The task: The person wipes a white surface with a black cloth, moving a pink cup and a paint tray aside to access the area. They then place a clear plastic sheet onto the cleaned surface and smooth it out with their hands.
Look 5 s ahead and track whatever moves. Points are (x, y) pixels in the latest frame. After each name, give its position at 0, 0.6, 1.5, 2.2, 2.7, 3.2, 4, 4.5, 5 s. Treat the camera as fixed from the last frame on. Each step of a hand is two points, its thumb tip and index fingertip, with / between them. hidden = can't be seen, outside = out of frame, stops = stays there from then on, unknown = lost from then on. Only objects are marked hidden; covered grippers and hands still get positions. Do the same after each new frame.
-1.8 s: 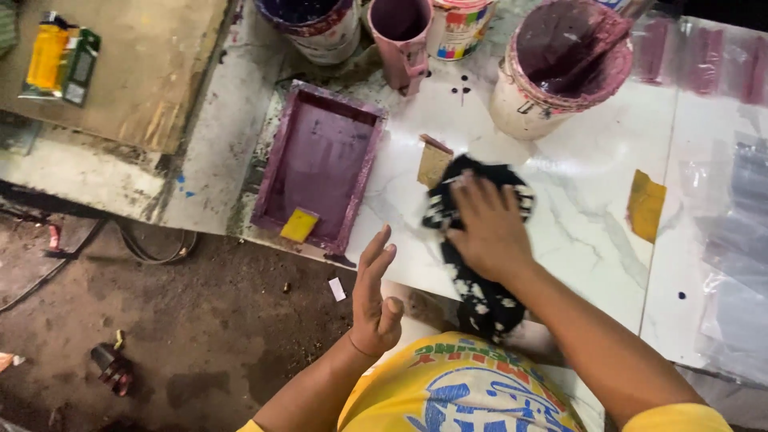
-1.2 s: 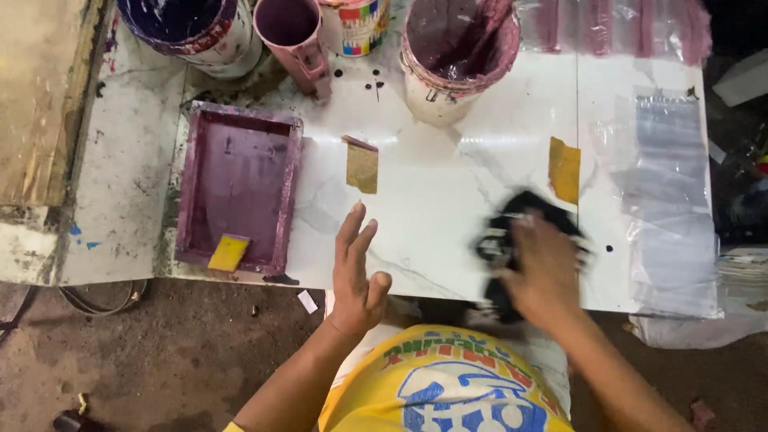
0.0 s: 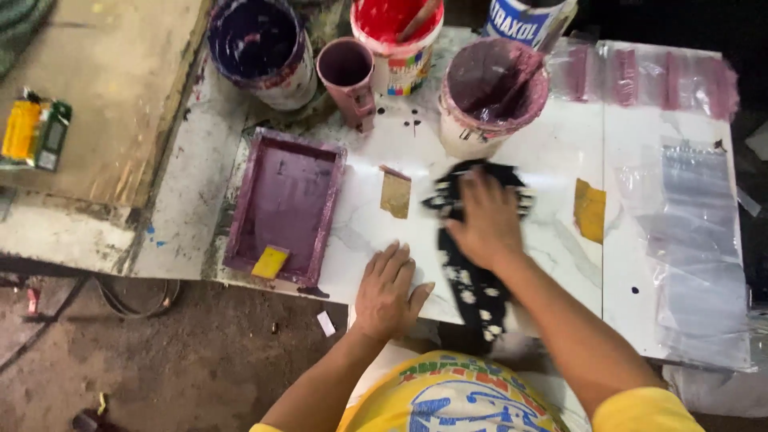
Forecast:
black cloth with white flowers: (476, 238) (532, 264) (574, 302) (509, 248) (476, 273) (459, 252) (416, 181) (465, 253) (485, 244)
left hand: (435, 284)/(415, 260) (426, 313)/(401, 247) (424, 312)/(399, 249) (421, 310)/(396, 246) (467, 319)/(442, 256) (448, 266)/(449, 252) (422, 284)/(395, 239) (418, 291)/(393, 244) (471, 319)/(458, 295)
right hand: (447, 224)/(462, 180) (502, 260)/(527, 218) (538, 315)/(563, 281) (489, 220)/(513, 182) (476, 246)/(475, 239) (481, 240)/(480, 246) (386, 191)/(398, 151) (449, 284)/(448, 248) (520, 225)/(507, 212)

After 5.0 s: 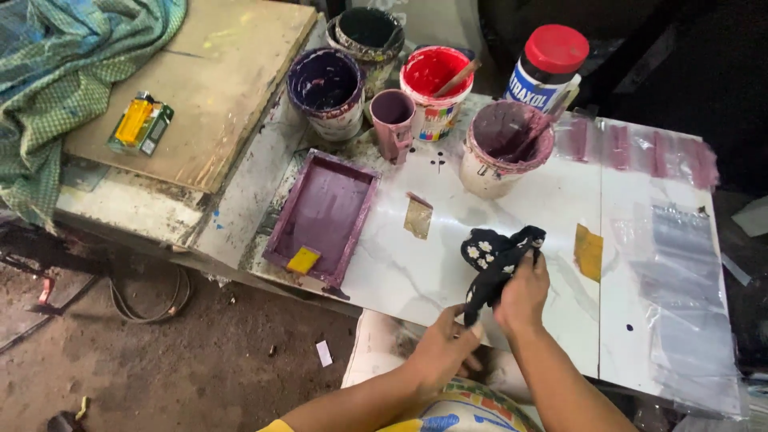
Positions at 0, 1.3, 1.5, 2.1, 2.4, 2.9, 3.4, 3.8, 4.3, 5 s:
black cloth with white flowers: (498, 264) (438, 176) (435, 178) (434, 181) (434, 181) (426, 179) stops
clear plastic sheet: hidden hidden hidden (680, 307) (678, 303) (677, 283) (692, 271) (677, 260) (558, 270) (529, 279)
left hand: (482, 323)/(470, 309) (440, 190)/(439, 168) (456, 230)/(453, 201) (486, 302)/(482, 274) (488, 306)/(485, 271) (446, 237)/(434, 211) (428, 215)/(435, 209) (553, 304)/(539, 249) (529, 283)/(509, 251) (446, 249)/(480, 259)
right hand: (529, 252)/(518, 241) (619, 350)/(614, 334) (693, 330)/(710, 323) (657, 320)/(663, 305) (684, 317)/(675, 317) (726, 315)/(717, 313) outside (699, 297)/(704, 303) (596, 293)/(594, 294) (532, 332)/(526, 336)

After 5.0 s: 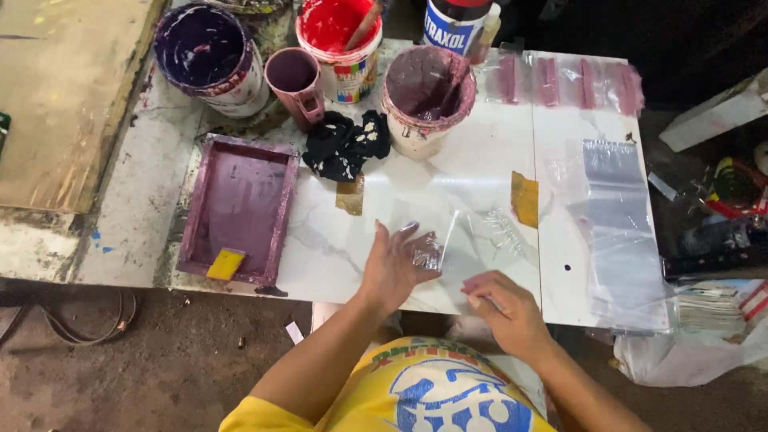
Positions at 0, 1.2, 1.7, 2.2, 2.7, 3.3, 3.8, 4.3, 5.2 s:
clear plastic sheet: (466, 240) (438, 233) (435, 227) (435, 228) (432, 232) (436, 232) (445, 224) (424, 227) (439, 223)
left hand: (377, 224)/(417, 225) (397, 226)/(369, 211) (407, 235)/(385, 205) (387, 244)/(393, 225) (392, 233)/(366, 221) (384, 238)/(378, 237) (415, 226)/(404, 232) (386, 231)/(379, 232) (393, 224)/(377, 219)
right hand: (469, 297)/(465, 302) (493, 266)/(494, 257) (467, 274)/(467, 262) (470, 273)/(469, 264) (471, 273)/(469, 265) (471, 273)/(472, 261) (455, 303)/(437, 292) (497, 254)/(480, 237) (495, 246)/(492, 236)

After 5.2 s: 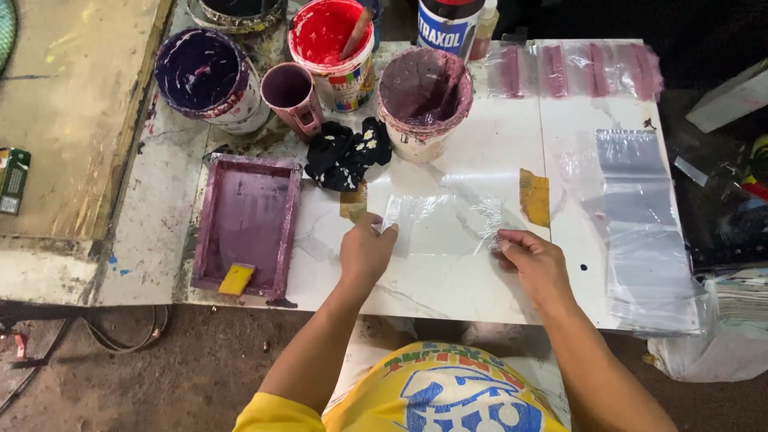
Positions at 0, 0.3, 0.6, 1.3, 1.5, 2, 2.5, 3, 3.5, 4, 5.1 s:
clear plastic sheet: (442, 224) (449, 223) (456, 221) (457, 217) (459, 218) (459, 220) (460, 219) (460, 222) stops
left hand: (394, 229)/(380, 223) (389, 233)/(386, 231) (395, 227)/(394, 229) (400, 227)/(394, 226) (401, 228)/(391, 221) (397, 230)/(389, 218) (400, 233)/(397, 219) (400, 233)/(397, 221) (402, 234)/(398, 221) (407, 222)/(393, 210) (402, 216)/(400, 199)
right hand: (501, 245)/(498, 234) (505, 245)/(503, 233) (516, 245)/(514, 235) (513, 243)/(517, 230) (509, 245)/(515, 230) (513, 241)/(516, 228) (523, 237)/(523, 226) (527, 239)/(525, 232) (531, 240)/(528, 233) (535, 238)/(535, 226) (519, 202)/(522, 196)

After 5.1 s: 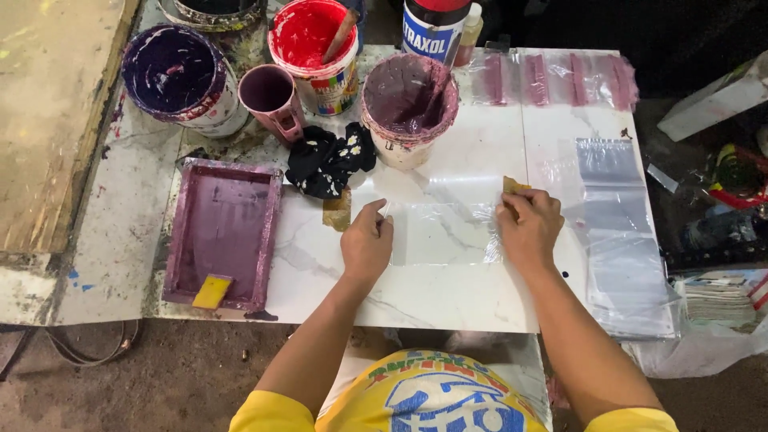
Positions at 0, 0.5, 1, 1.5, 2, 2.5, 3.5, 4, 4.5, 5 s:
left hand: (385, 223)/(383, 205) (383, 222)/(380, 204) (383, 220)/(379, 202) (379, 218)/(377, 200) (378, 219)/(375, 200) (378, 219)/(373, 200) (367, 220)/(359, 200) (413, 246)/(411, 227) (403, 246)/(402, 222) (403, 241)/(402, 222)
right hand: (502, 208)/(505, 202) (500, 209)/(504, 202) (419, 250)/(422, 206) (432, 226)/(457, 192) (451, 226)/(477, 195) (452, 226)/(473, 196) (497, 230)/(514, 200) (521, 230)/(527, 201) (400, 229)/(417, 193) (448, 227)/(470, 193)

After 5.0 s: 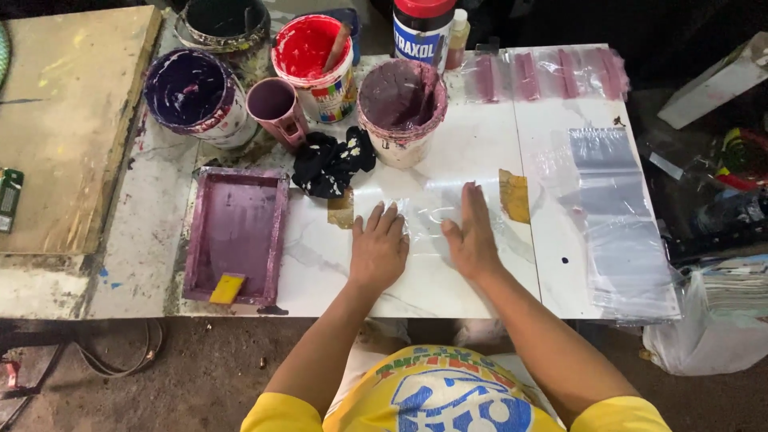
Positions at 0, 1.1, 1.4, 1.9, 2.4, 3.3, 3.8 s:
left hand: (404, 236)/(402, 218) (407, 240)/(403, 217) (408, 241)/(403, 218) (394, 227)/(377, 219) (391, 225)/(384, 223) (387, 226)/(385, 226) (390, 225)/(372, 210)
right hand: (446, 220)/(467, 188) (450, 239)/(462, 204) (478, 227)/(487, 196) (528, 214)/(527, 199) (542, 212)/(532, 198) (545, 212)/(532, 197) (512, 221)/(518, 195)

